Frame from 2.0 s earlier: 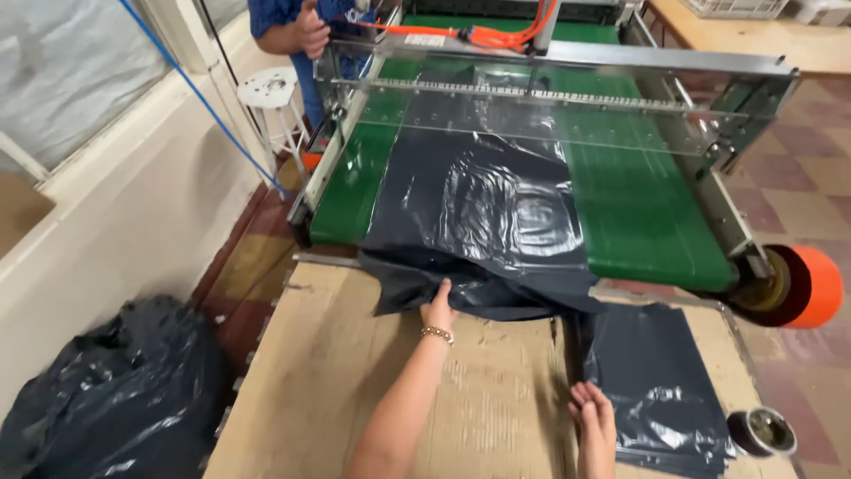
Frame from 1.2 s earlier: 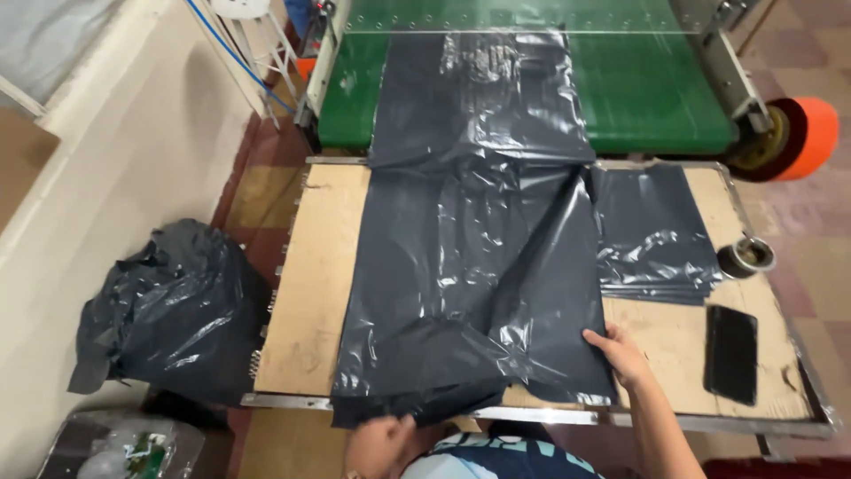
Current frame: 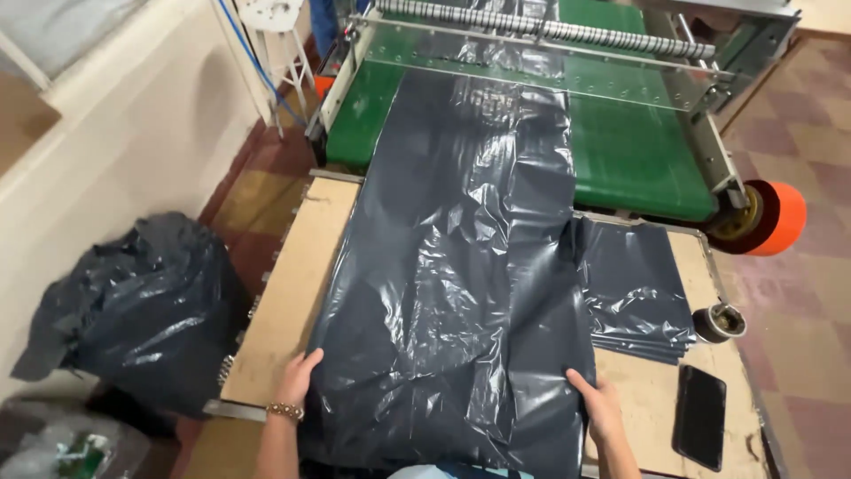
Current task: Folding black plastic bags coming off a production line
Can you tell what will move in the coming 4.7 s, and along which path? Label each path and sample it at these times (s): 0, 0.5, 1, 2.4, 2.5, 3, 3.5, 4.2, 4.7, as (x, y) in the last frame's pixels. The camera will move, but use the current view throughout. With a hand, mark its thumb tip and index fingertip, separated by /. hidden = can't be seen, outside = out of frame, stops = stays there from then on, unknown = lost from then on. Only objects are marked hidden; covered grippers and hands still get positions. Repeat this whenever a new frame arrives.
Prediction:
black plastic bag bundle: (459, 273) (439, 283) (444, 318) (446, 277) (448, 280) (450, 277) (449, 267) (451, 275) (446, 309)
left hand: (322, 351)/(328, 354) (279, 361)/(279, 366) (246, 309)/(250, 297) (380, 360)/(373, 340) (440, 374)/(437, 338) (434, 297)/(428, 268) (412, 227)/(394, 207) (425, 237)/(423, 212) (349, 230)/(333, 225)
right hand: (570, 372)/(569, 374) (640, 405)/(655, 375) (718, 301)/(670, 316) (524, 395)/(529, 369) (476, 402)/(469, 363) (475, 320)/(483, 287) (502, 226)/(518, 206) (549, 215)/(554, 208) (561, 255)/(557, 256)

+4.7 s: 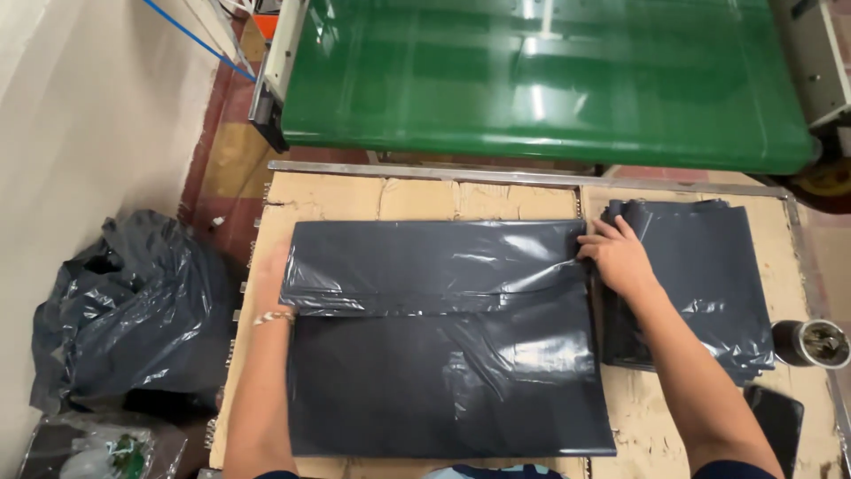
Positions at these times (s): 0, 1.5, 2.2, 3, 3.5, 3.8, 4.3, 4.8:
black plastic bag bundle: (445, 339) (431, 327) (436, 332) (427, 320) (440, 350) (470, 380) (490, 354) (484, 359)
left hand: (318, 250)/(299, 244) (291, 358)/(289, 359) (430, 392)/(414, 347) (343, 325)/(308, 294) (397, 447)/(386, 437) (417, 375)/(426, 371) (427, 353)/(415, 361) (477, 335)/(467, 308)
right hand: (586, 256)/(581, 256) (576, 337)/(579, 334) (440, 384)/(444, 332) (518, 293)/(545, 257) (401, 436)/(396, 410) (465, 458)/(457, 457) (491, 421)/(489, 411) (496, 435)/(504, 413)

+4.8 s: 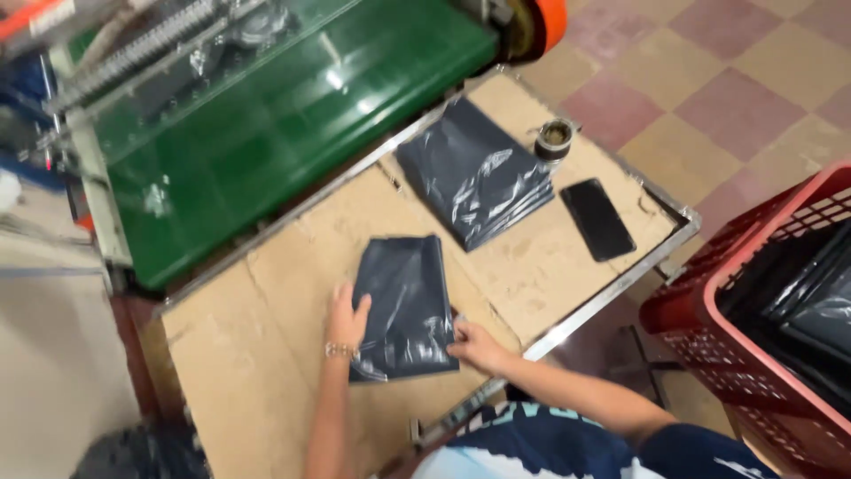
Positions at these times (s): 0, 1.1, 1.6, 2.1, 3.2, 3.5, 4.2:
black plastic bag bundle: (403, 309) (463, 158) (471, 162) stops
left hand: (367, 292)/(352, 281) (429, 192)/(397, 183) (303, 360)/(279, 360) (312, 374)/(305, 372) (308, 374)/(308, 374) (307, 363)/(307, 360) (296, 328)/(308, 319)
right hand: (442, 350)/(440, 332) (523, 181)/(539, 175) (422, 305)/(412, 273) (426, 299)/(423, 276) (393, 254)/(394, 230) (393, 256)/(394, 231) (398, 260)/(397, 234)

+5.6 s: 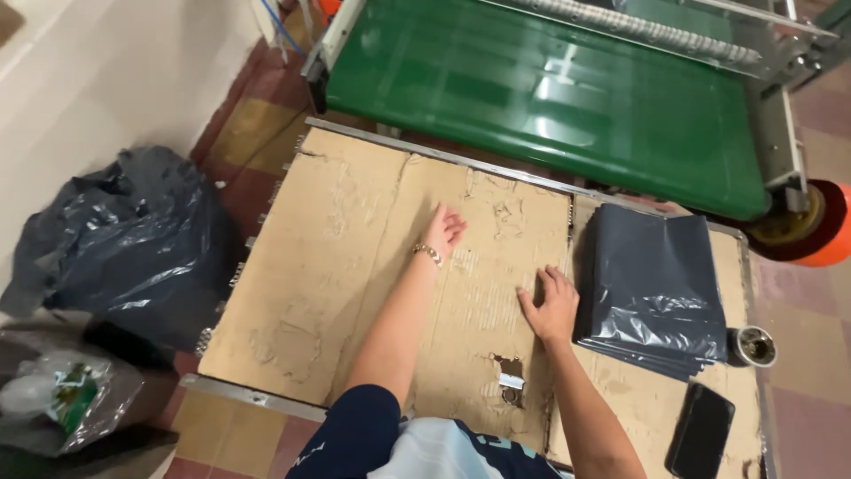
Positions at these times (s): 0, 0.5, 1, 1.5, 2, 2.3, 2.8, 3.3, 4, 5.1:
black plastic bag bundle: hidden (530, 15) (509, 95) (492, 181) (470, 258) (470, 262) (469, 259) (469, 260) (476, 271) (483, 256)
left hand: (443, 200)/(453, 211) (473, 169)/(478, 183) (478, 154)/(474, 168) (435, 283)/(438, 287) (422, 371)/(409, 365) (427, 314)/(414, 281) (400, 365)/(399, 366) (392, 378)/(387, 365) (360, 412)/(366, 407) (476, 384)/(475, 385)
right hand: (519, 289)/(539, 269) (519, 287)/(538, 269) (525, 280)/(540, 263) (607, 281)/(587, 279) (557, 389)/(565, 371) (593, 396)/(604, 370) (534, 353)/(562, 316) (523, 363)/(533, 340) (553, 454)/(549, 444) (575, 405)/(584, 383)

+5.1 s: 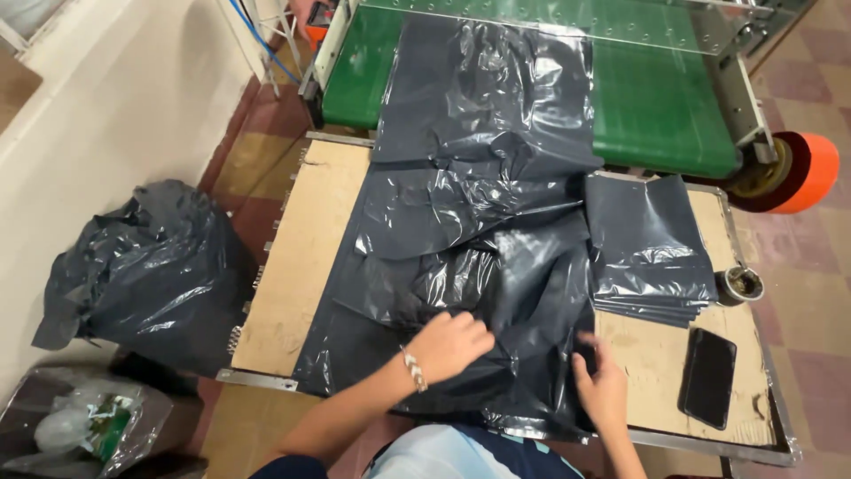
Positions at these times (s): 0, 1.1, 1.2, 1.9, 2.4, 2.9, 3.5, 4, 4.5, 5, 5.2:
black plastic bag bundle: (472, 226) (473, 230) (473, 225) (481, 208) (469, 231) (463, 239) (467, 230) (472, 222) (466, 243) (453, 297) (459, 240)
left hand: (480, 342)/(479, 344) (419, 378)/(414, 384) (423, 378)/(414, 376) (457, 245)/(457, 244) (434, 364)/(425, 342) (451, 387)/(461, 378) (343, 299)/(338, 300) (356, 295)/(338, 300) (339, 308)/(331, 306) (196, 398)/(210, 389) (252, 200)/(275, 182)
right hand: (575, 359)/(582, 337) (561, 374)/(571, 380) (564, 378)/(572, 379) (566, 378)/(576, 386) (571, 372)/(588, 372) (577, 338)/(576, 334) (570, 368)/(576, 363) (564, 346)/(582, 346) (561, 356)/(566, 357) (706, 460)/(694, 416) (688, 262)/(672, 255)

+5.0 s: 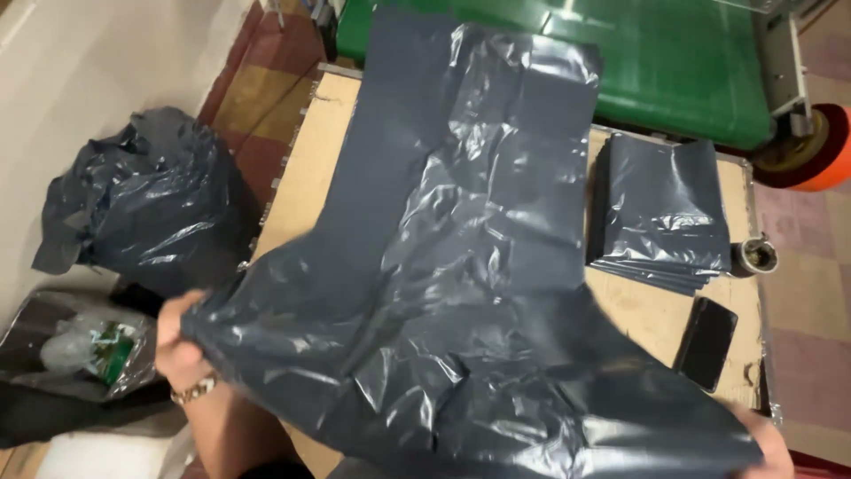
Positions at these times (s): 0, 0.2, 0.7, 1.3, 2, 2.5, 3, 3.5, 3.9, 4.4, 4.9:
black plastic bag bundle: (465, 253) (473, 195) (458, 157) (457, 203) (453, 205) (454, 205) (454, 205) (459, 231) (461, 231) (458, 250) (465, 214)
left hand: (198, 339)/(212, 330) (254, 136)/(279, 118) (324, 224)/(306, 226) (333, 263)/(315, 257) (453, 226)/(456, 194) (442, 153)/(435, 123) (433, 118)/(440, 125) (349, 133)/(339, 130) (417, 151)/(417, 121) (359, 144)/(358, 134) (323, 145)/(326, 151)
right hand: (702, 425)/(693, 384) (708, 233)/(690, 225) (567, 275)/(573, 278) (559, 341)/(570, 323) (457, 239)/(459, 208) (514, 144)/(529, 122) (565, 126)/(579, 115) (586, 190)/(580, 191) (505, 170)/(511, 140) (551, 173)/(551, 174) (584, 192)/(591, 193)

